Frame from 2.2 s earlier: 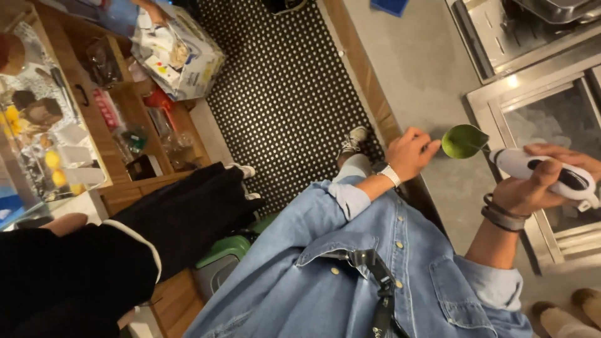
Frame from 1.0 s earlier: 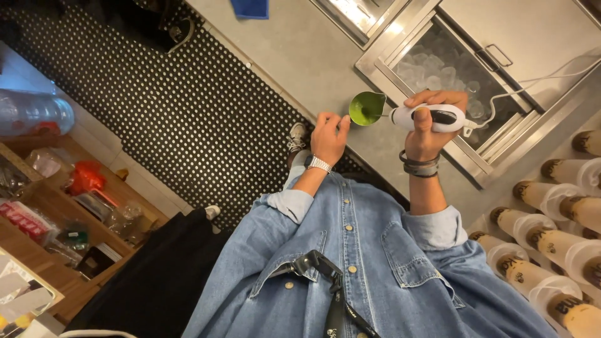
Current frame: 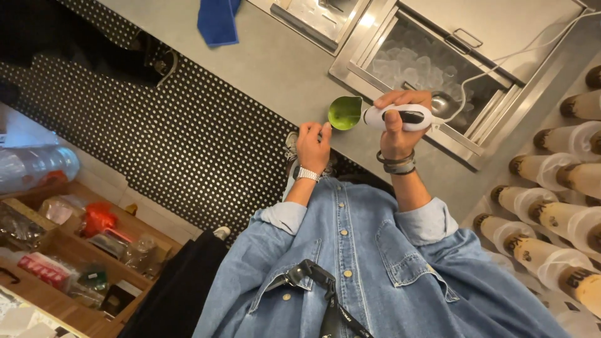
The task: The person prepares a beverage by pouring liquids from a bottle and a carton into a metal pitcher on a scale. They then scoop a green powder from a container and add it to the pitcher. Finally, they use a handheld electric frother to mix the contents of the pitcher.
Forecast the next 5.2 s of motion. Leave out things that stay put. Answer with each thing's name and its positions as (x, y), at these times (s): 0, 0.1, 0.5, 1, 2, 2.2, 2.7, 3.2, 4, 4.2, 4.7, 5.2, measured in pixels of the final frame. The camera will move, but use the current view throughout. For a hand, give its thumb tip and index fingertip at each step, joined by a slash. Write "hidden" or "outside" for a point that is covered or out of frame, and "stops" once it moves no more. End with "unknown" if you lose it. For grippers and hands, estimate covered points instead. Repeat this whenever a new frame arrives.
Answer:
white handheld electric frother: (398, 117) (401, 116) (403, 116) (398, 111) (332, 54) (329, 56) (328, 49) (334, 60) (357, 53) (363, 52) (371, 43) (358, 45)
small metal pitcher of green drink: (345, 113) (344, 113) (344, 113) (343, 111) (309, 67) stops
blue cleaning cloth: (218, 21) (218, 21) (218, 21) (218, 21) (218, 21) outside (286, 55) outside (355, 112) (409, 136) (428, 159) (233, 58)
left hand: (328, 125)/(323, 135) (328, 125)/(323, 135) (328, 125)/(323, 134) (324, 121)/(318, 130) (271, 55)/(272, 62) (225, 20)/(229, 3) (287, 71)/(302, 51) (164, 11)/outside (337, 137)/(349, 118) (363, 147)/(377, 131) (354, 147)/(367, 134) (230, 73)/(239, 52)
right hand: (390, 108)/(398, 103) (394, 107)/(401, 102) (398, 107)/(403, 101) (392, 100)/(398, 96) (330, 37)/(342, 40) (327, 38)/(341, 42) (329, 31)/(342, 38) (335, 47)/(347, 52) (335, 40)/(354, 37) (339, 39)/(357, 35) (356, 36)/(367, 28) (343, 31)/(355, 30)

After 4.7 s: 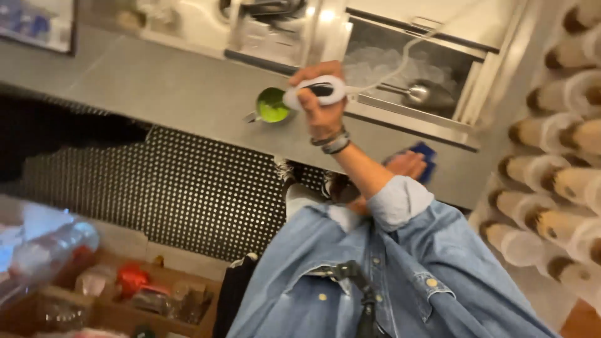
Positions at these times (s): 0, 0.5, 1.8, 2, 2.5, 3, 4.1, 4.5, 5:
white handheld electric frother: (316, 91) (304, 96) (297, 106) (294, 106) (290, 106) (295, 103) (297, 104) (291, 100) (283, 94)
blue cleaning cloth: (416, 161) (201, 115) (102, 77) stops
left hand: (342, 162)/(350, 146) (202, 127)/(203, 106) (241, 120)/(243, 119) (247, 120)/(255, 122) (250, 123)/(256, 122) (252, 124)/(258, 123) (254, 126)/(261, 126) stops
right hand: (299, 91)/(308, 76) (285, 91)/(298, 79) (280, 100)/(300, 87) (276, 102)/(294, 87) (277, 103)/(293, 92) (283, 97)/(298, 86) (291, 96)/(301, 86) (276, 93)/(289, 83) (259, 94)/(278, 80)

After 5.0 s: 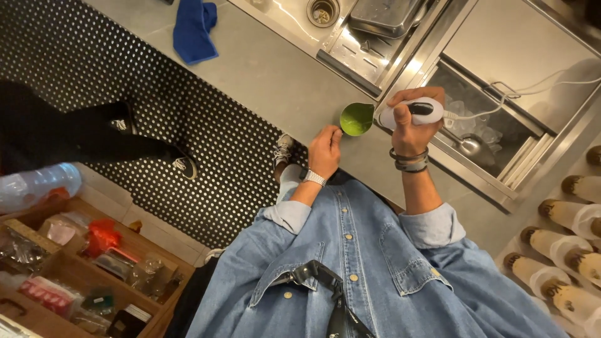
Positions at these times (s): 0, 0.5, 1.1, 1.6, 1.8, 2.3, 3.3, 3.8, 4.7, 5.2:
white handheld electric frother: (413, 112) (400, 118) (398, 120) (410, 117) (411, 114) (404, 117) (408, 114) (413, 117) (414, 120) (418, 122)
right hand: (397, 104)/(407, 97) (384, 112)/(400, 97) (380, 111)/(396, 104) (397, 104)/(406, 101) (396, 100)/(407, 97) (398, 109)/(404, 97) (402, 104)/(411, 97) (409, 109)/(417, 102) (411, 113)/(418, 105) (415, 115)/(421, 108)

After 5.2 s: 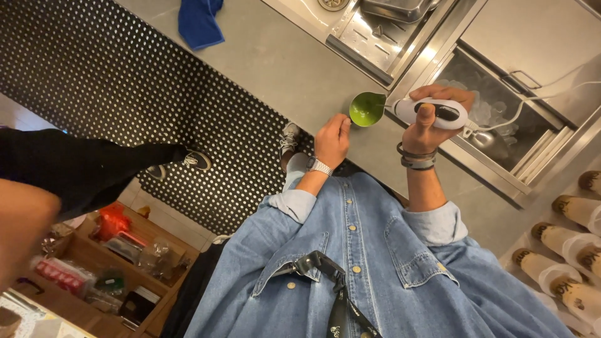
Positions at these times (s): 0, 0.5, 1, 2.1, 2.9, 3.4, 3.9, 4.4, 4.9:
right hand: (429, 105)/(435, 98) (427, 105)/(435, 97) (427, 103)/(433, 97) (422, 105)/(431, 99) (421, 108)/(428, 102) (422, 109)/(426, 103) (430, 109)/(431, 102) (443, 104)/(436, 97) (439, 94)/(438, 92)

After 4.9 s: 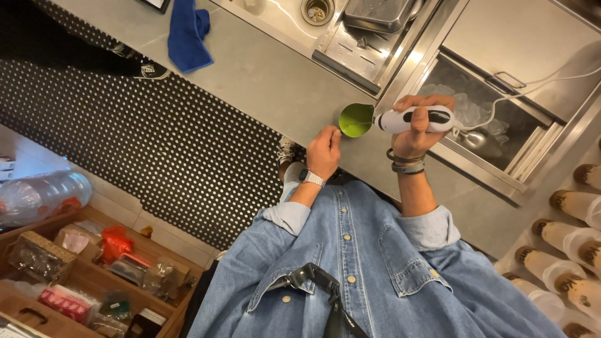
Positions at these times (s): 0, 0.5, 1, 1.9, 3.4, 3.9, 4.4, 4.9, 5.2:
right hand: (421, 104)/(421, 102) (403, 99)/(425, 99) (413, 103)/(438, 100) (414, 105)/(439, 103) (415, 105)/(439, 105) (401, 114)/(424, 114) (397, 117)/(420, 116) (392, 118)/(413, 118) (390, 118)/(413, 117)

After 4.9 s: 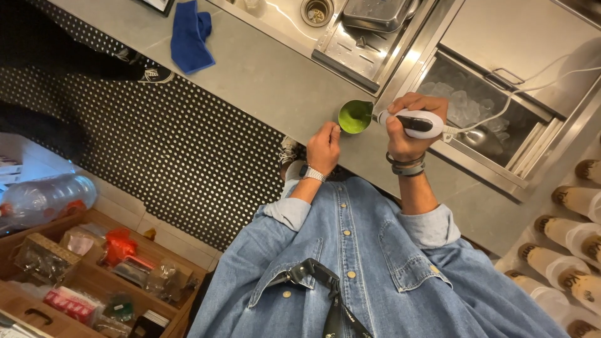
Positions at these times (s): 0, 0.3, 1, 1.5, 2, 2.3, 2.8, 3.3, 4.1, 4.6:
right hand: (389, 111)/(411, 111) (387, 112)/(410, 110) (383, 109)/(405, 109) (385, 108)/(405, 109) (384, 108)/(406, 109) (387, 107)/(409, 107) (390, 105)/(412, 105) (391, 104)/(414, 104) (398, 103)/(422, 103) (400, 102)/(424, 101)

